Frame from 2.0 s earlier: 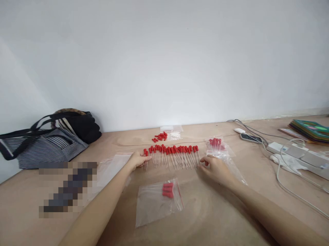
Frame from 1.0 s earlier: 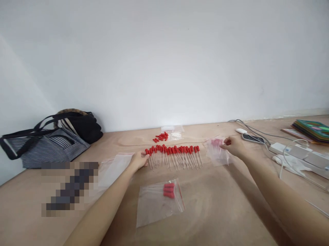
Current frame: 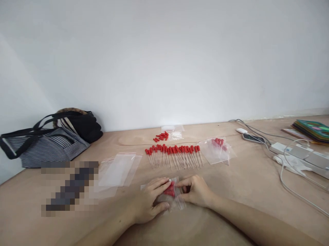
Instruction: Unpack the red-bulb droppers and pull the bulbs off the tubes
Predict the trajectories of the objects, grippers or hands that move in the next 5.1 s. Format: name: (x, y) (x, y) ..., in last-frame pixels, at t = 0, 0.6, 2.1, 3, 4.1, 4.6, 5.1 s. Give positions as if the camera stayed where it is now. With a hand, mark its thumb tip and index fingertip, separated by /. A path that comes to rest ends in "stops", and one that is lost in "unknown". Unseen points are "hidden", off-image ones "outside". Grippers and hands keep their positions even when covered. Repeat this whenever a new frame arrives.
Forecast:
clear zip bag with red seal: (164, 196) (165, 195) (165, 198) (166, 198) (162, 202) stops
pair of red-bulb droppers: (167, 192) (167, 192) (170, 191) (185, 183) (185, 170) (155, 158) (156, 158)
left hand: (169, 208)/(173, 184) (168, 206)/(174, 184) (166, 206)/(170, 179) (166, 206)/(171, 182) (188, 169)/(183, 174) (159, 155)/(156, 159) (160, 159)/(158, 159)
right hand: (176, 200)/(173, 190) (175, 199)/(176, 193) (180, 200)/(178, 197) (193, 186)/(191, 180) (189, 160)/(186, 151) (183, 179)/(182, 177) (181, 191)/(180, 193)

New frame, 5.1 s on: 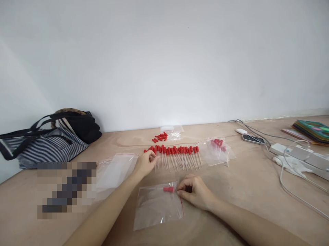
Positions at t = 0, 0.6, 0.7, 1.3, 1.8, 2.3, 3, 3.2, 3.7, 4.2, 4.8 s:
clear zip bag with red seal: (158, 205) (163, 199) (163, 199) (164, 201) (160, 203) (158, 208) (214, 153) (211, 154) stops
crinkled clear zip bag: hidden hidden hidden hidden hidden hidden hidden hidden (220, 150) (201, 164) (162, 195)
clear zip bag of droppers: hidden hidden hidden hidden hidden hidden hidden hidden (220, 149) (203, 161) (154, 192)
red-bulb dropper: (159, 189) (168, 188) (169, 189) (190, 167) (159, 166) (144, 161) stops
left hand: (158, 160)/(156, 160) (170, 216)/(171, 183) (169, 216)/(171, 183) (166, 189)/(171, 178) (164, 163)/(161, 163) (150, 160)/(143, 160) (159, 174)/(160, 172) (159, 177)/(160, 176) (159, 179)/(161, 180) (162, 175)/(163, 177) (163, 179)/(161, 166)
right hand: (180, 193)/(178, 195) (172, 195)/(172, 190) (172, 193)/(172, 192) (196, 155)/(195, 153) (182, 170)/(184, 168) (175, 195)/(179, 195) (213, 140)/(215, 136) (219, 138)/(223, 135) (222, 148)/(226, 152) unknown

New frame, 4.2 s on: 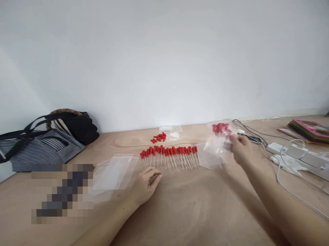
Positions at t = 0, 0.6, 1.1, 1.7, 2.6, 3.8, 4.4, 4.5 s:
crinkled clear zip bag: (200, 164) (161, 196) (148, 197) (162, 215) (160, 218) (162, 220) (171, 215) (172, 214)
clear zip bag of droppers: (203, 160) (153, 194) (137, 194) (137, 190) stops
bunch of red-bulb droppers: hidden (162, 188) (151, 192) (165, 211) (166, 212) (165, 215) (175, 204) (176, 202)
left hand: (161, 176)/(162, 178) (162, 180)/(160, 167) (154, 183)/(151, 182) (166, 195)/(163, 198) (175, 188)/(175, 196) (174, 192)/(175, 199) (176, 219)/(180, 187) (175, 225)/(179, 188)

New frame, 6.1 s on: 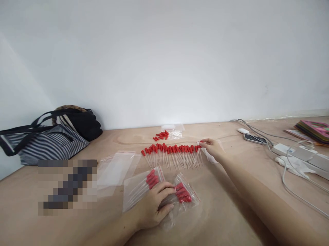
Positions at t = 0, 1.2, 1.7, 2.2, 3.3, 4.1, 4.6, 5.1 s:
crinkled clear zip bag: (177, 203) (175, 196) (176, 197) (176, 197) (178, 199) (178, 199) (176, 197) (220, 163)
bunch of red-bulb droppers: (178, 198) (175, 189) (177, 190) (177, 190) (199, 168) (196, 153) stops
left hand: (171, 207)/(179, 195) (170, 198)/(175, 182) (168, 200)/(174, 180) (169, 199)/(174, 181) (171, 208)/(174, 190) (172, 209)/(175, 191) (172, 203)/(173, 187) (151, 171)/(151, 167)
right hand: (200, 143)/(199, 142) (189, 203)/(185, 186) (190, 202)/(178, 187) (184, 201)/(178, 188) (197, 160)/(201, 160) (191, 145)/(193, 144) (194, 144)/(195, 145) (213, 151)/(211, 149)

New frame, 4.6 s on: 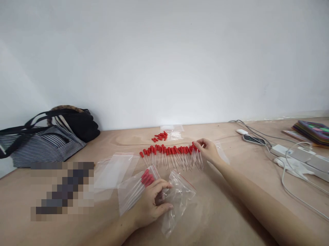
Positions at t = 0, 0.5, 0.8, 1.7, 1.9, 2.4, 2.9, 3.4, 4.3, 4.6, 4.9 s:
crinkled clear zip bag: (176, 200) (220, 165) (221, 161) stops
clear zip bag of droppers: (137, 188) (141, 190) (140, 191) (167, 201) (166, 202) (166, 203) (163, 207) (161, 210) stops
small bunch of red-bulb droppers: (141, 184) (143, 188) (143, 188) (170, 200) (169, 201) (169, 201) (167, 203) stops
left hand: (172, 207)/(173, 190) (150, 173)/(150, 169) (145, 174)/(144, 174) (177, 185)/(176, 185) (175, 184)/(175, 186) (173, 183)/(178, 177) (180, 191)/(178, 191) (176, 185)/(178, 192) stops
right hand: (193, 145)/(194, 147) (213, 153)/(210, 151) (218, 148)/(223, 145) (177, 190)/(183, 195) (180, 185)/(183, 195) (179, 198)/(177, 183) (177, 200)/(179, 177) (177, 195)/(177, 196) (181, 194)/(176, 194) (181, 192)/(180, 198) (183, 191)/(182, 196)

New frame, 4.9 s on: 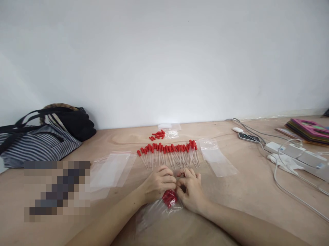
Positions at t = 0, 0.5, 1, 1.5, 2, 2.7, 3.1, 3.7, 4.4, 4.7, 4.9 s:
clear zip bag of droppers: (160, 208) (163, 197) (167, 189) (168, 190) (170, 190) (170, 187) (172, 187) (172, 184) (171, 182) stops
small bunch of red-bulb droppers: (164, 202) (167, 198) (169, 188) (169, 189) (171, 189) (171, 186) (174, 187) (176, 184) (179, 180) (186, 174) (186, 172)
left hand: (174, 184)/(175, 191) (169, 212)/(171, 179) (169, 199)/(172, 172) (173, 210)/(173, 175) (173, 207)/(173, 175) (173, 206)/(171, 171) (172, 205)/(169, 169) (172, 200)/(171, 174) (171, 197)/(170, 173) stops
right hand: (180, 188)/(179, 193) (181, 187)/(179, 184) (177, 192)/(172, 176) (178, 203)/(172, 177) (178, 203)/(174, 176) (178, 199)/(172, 172) (179, 201)/(178, 177) unknown

